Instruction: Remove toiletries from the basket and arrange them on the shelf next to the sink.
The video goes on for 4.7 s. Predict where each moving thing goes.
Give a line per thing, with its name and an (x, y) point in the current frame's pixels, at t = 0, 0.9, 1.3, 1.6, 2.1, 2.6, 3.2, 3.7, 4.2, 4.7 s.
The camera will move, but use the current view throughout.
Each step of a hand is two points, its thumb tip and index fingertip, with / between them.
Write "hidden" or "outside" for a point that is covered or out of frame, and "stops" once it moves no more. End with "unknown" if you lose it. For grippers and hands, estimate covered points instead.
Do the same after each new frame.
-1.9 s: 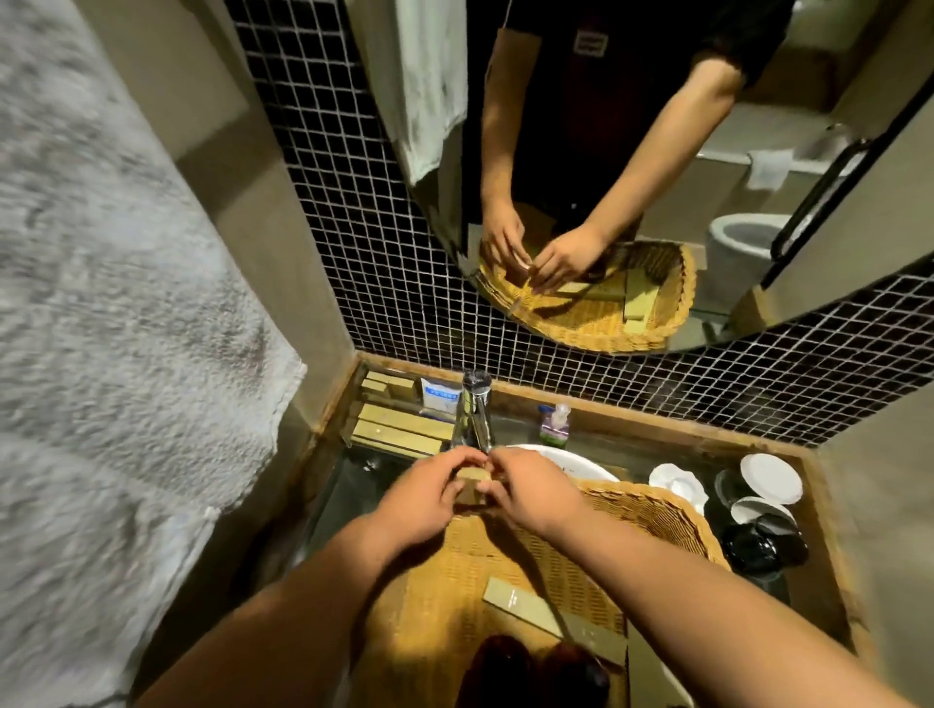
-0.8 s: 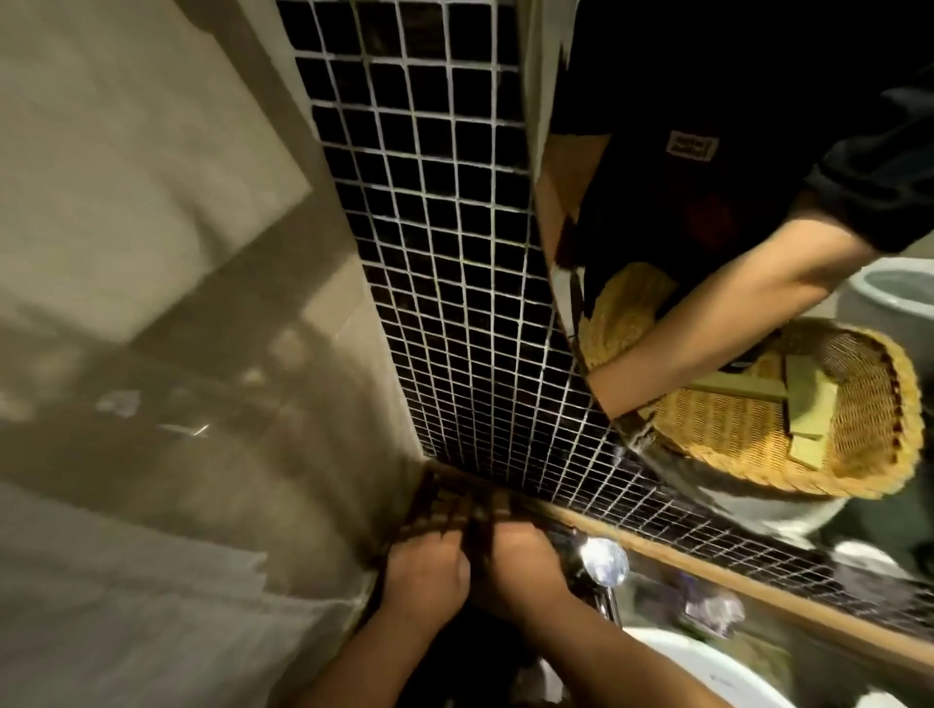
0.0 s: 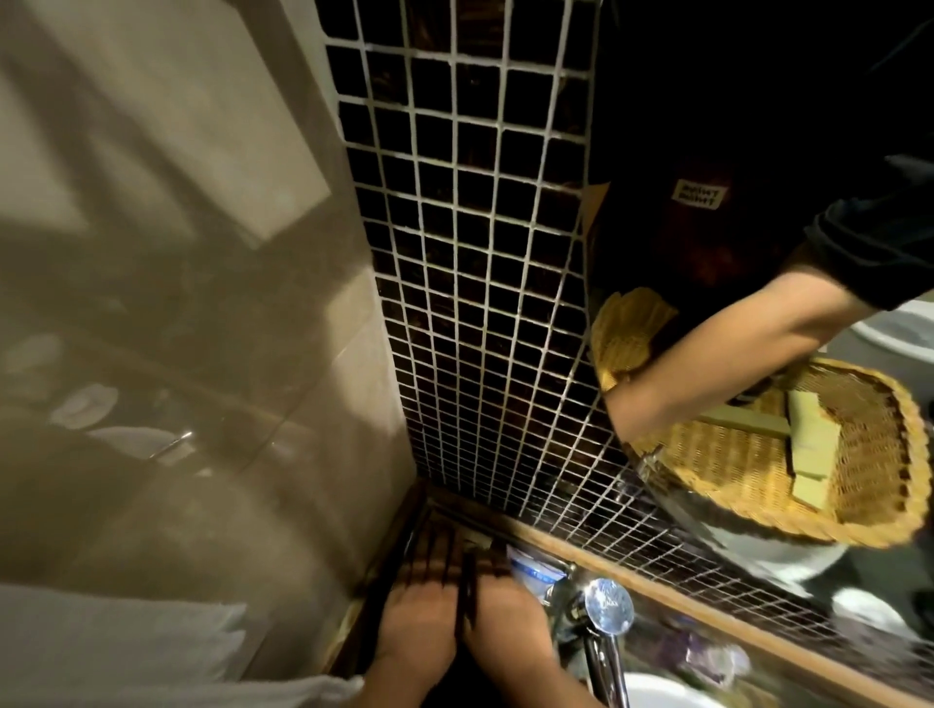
left hand: (457, 606)/(451, 549) (452, 617)/(459, 595) (455, 591)/(455, 531) (462, 606)/(458, 539) outside/(512, 623) outside outside outside outside outside
right hand: (459, 596)/(471, 545) (474, 591)/(467, 570) (469, 603)/(479, 559) (478, 615)/(479, 552) outside/(554, 639) outside outside outside outside outside

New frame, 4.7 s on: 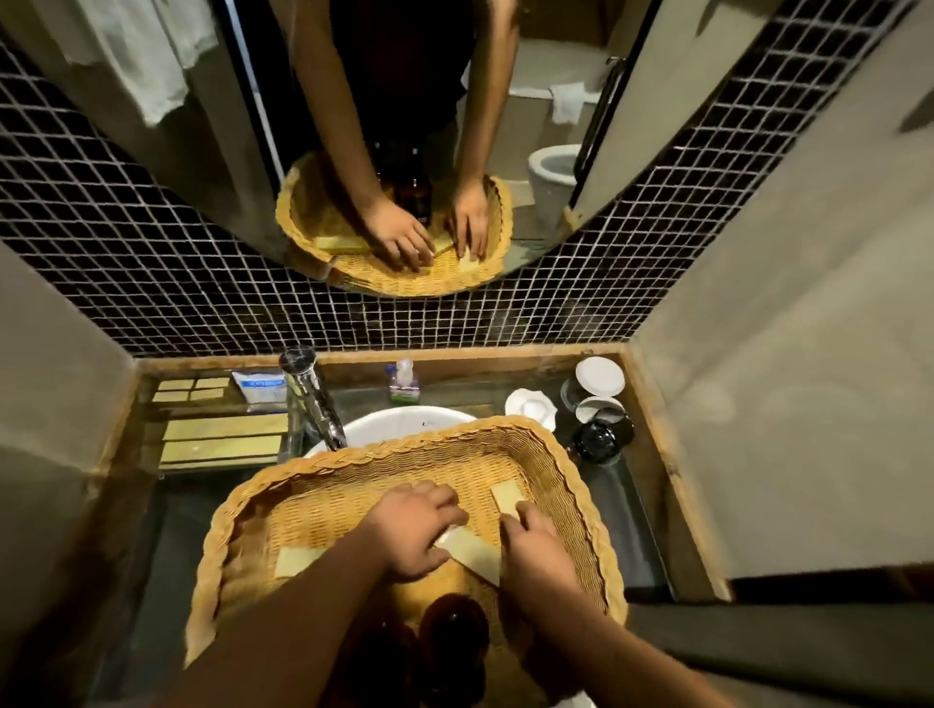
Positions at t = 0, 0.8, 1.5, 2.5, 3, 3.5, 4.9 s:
wide olive toiletry box: (467, 550) (401, 518) (134, 532) (22, 397) (72, 372) (135, 379) (109, 389)
wide olive toiletry box: (511, 501) (443, 474) (371, 446) (301, 379) (279, 354) (282, 353) (271, 351)
left hand: (452, 552)/(468, 514) (429, 531)/(428, 520) (323, 489)/(349, 450) (165, 454)/(221, 401) (196, 456)/(240, 409) (206, 453)/(248, 415) (242, 465)/(246, 451)
right hand: (509, 549)/(504, 504) (458, 522)/(441, 477) (417, 471)/(386, 432) (332, 443)/(275, 373) (325, 399)/(259, 354) (324, 403)/(266, 356) (315, 381)/(261, 347)

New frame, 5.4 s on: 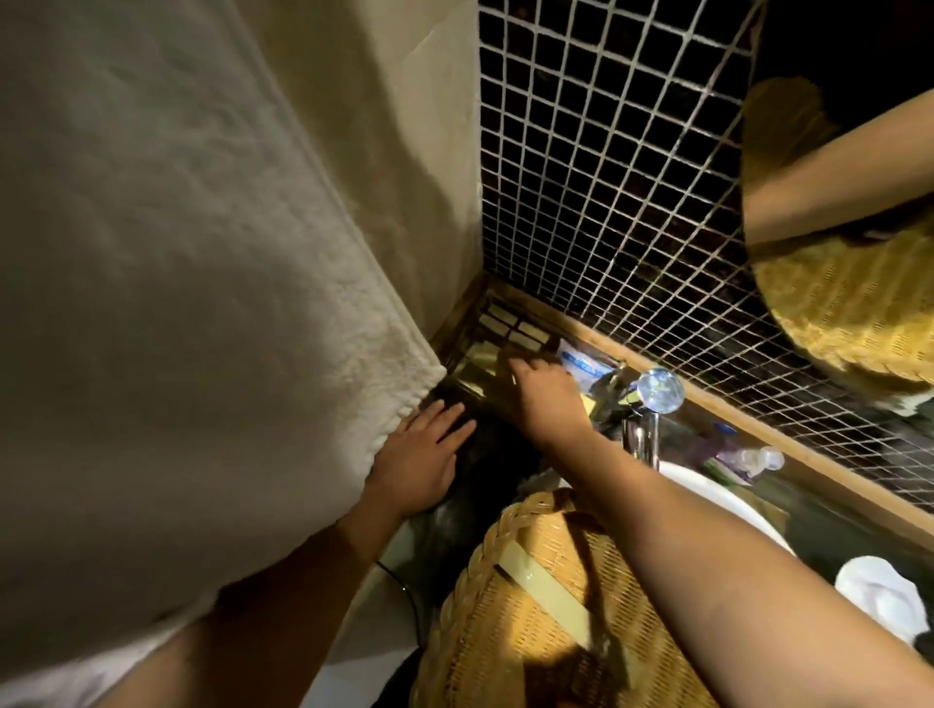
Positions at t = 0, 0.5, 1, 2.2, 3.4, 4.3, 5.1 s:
long narrow olive toiletry box: (562, 606) (562, 606) (562, 606) (562, 606) (591, 636) (646, 606) (613, 390)
wide olive toiletry box: (547, 387) (496, 381) (504, 389) (499, 389) (519, 404) stops
left hand: (457, 454)/(473, 414) (452, 473)/(464, 437) (446, 498)/(460, 467) (443, 500)/(464, 469) (555, 642)/(584, 584) (613, 619)/(653, 572) (551, 393)/(612, 340)
right hand: (509, 397)/(509, 354) (523, 411)/(518, 380) (540, 434)/(536, 428) (509, 446)/(516, 431) (641, 683)/(651, 660) (676, 679)/(674, 632) (677, 475)/(648, 391)

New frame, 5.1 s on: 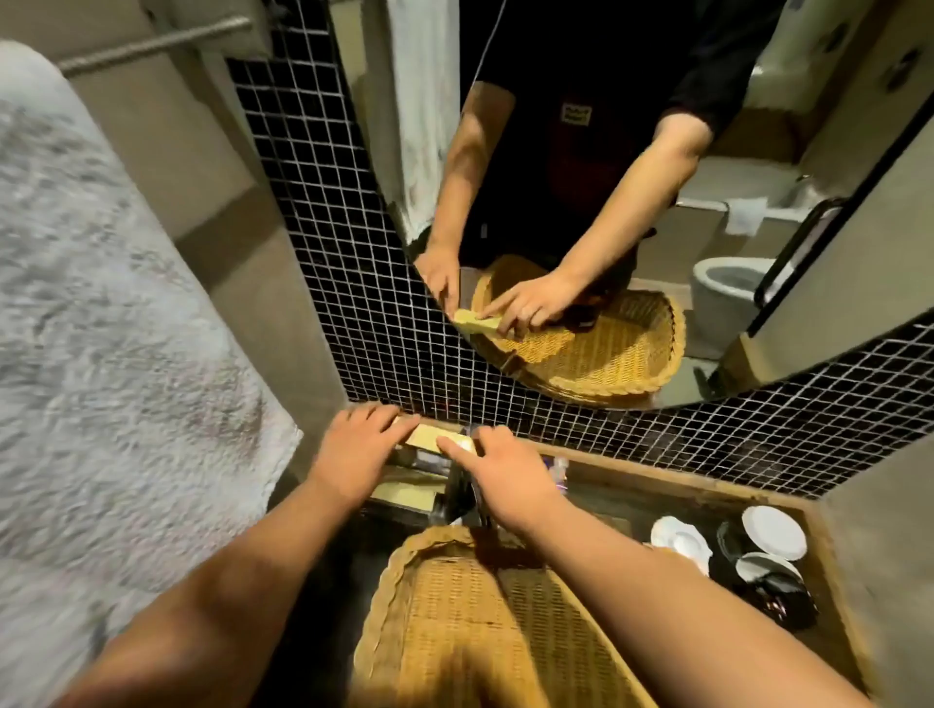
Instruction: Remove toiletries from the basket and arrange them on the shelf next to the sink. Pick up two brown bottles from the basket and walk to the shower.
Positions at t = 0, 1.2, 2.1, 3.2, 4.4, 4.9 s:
long narrow olive toiletry box: (433, 438) (388, 475) (385, 471) (387, 464) (396, 470) (396, 470)
left hand: (394, 450)/(419, 406) (369, 516)/(388, 462) (374, 525)/(389, 469) (383, 498)/(389, 452) (478, 700)/(545, 669) outside
right hand: (482, 475)/(443, 426) (423, 487)/(402, 461) (424, 482)/(425, 479) (429, 476)/(424, 458) outside/(607, 644) outside/(568, 701)

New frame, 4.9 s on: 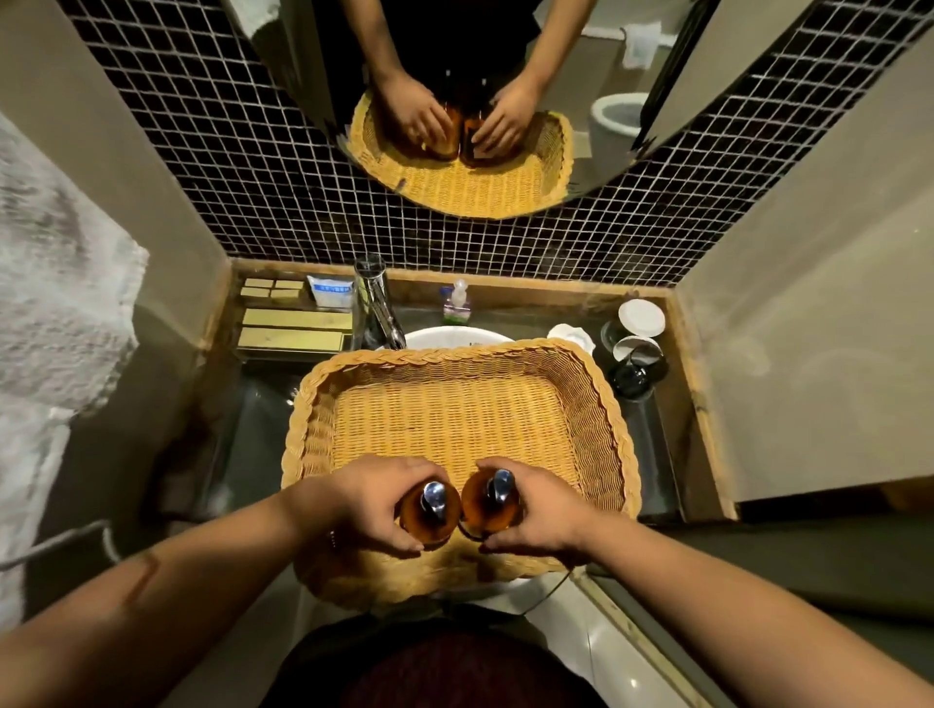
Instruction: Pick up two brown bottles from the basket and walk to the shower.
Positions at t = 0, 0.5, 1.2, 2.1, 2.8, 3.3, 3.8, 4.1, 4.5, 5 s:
amber pump bottle with yellow label: (429, 511) (427, 412) (436, 399) (453, 385) (509, 418) (515, 421) (510, 429) (515, 436) stops
amber pump bottle with black label: (492, 501) (483, 411) (480, 402) (497, 386) (546, 424) (551, 421) (558, 424) stops
left hand: (425, 545)/(451, 480) (425, 438)/(433, 379) (451, 422)/(445, 372) (474, 414)/(458, 358) (528, 449)/(519, 402) (535, 451)/(520, 399) (517, 480)/(491, 394) (576, 548)/(557, 461) outside outside
right hand: (485, 548)/(478, 458) (486, 445)/(490, 378) (463, 426)/(480, 364) (479, 418)/(497, 365) (530, 451)/(552, 404) (540, 449)/(567, 393) (540, 479)/(595, 429) (594, 523)/(656, 477) outside outside

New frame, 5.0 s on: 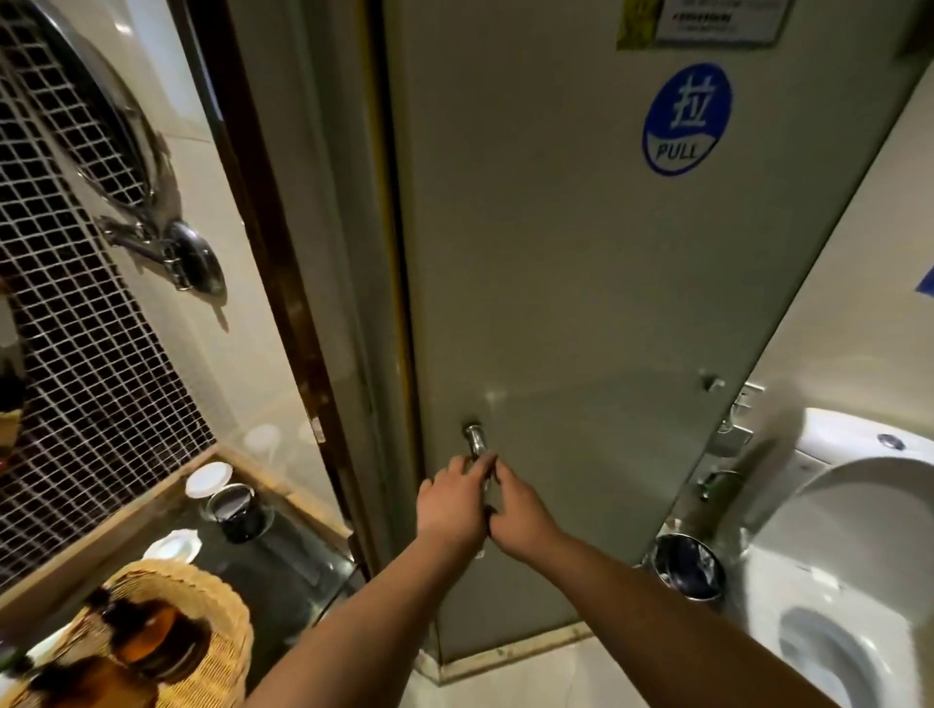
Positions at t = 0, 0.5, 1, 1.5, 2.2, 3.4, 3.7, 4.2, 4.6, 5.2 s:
frosted glass shower door: (606, 314) (580, 321) (592, 354) (697, 483) (877, 546) (757, 498) hidden hidden hidden hidden
left hand: (485, 505)/(489, 446) (474, 491)/(489, 445) (481, 571)/(537, 521) outside outside (343, 545)/(369, 503) (97, 671)/(97, 596) outside (98, 694)/(34, 669) (124, 671)/(84, 664)
right hand: (484, 511)/(483, 460) (468, 496)/(478, 463) (513, 550)/(522, 532) outside/(694, 637) outside (471, 553)/(472, 498) (302, 575)/(296, 513) (126, 665)/(120, 593) (127, 652)/(138, 586) (116, 670)/(133, 612)

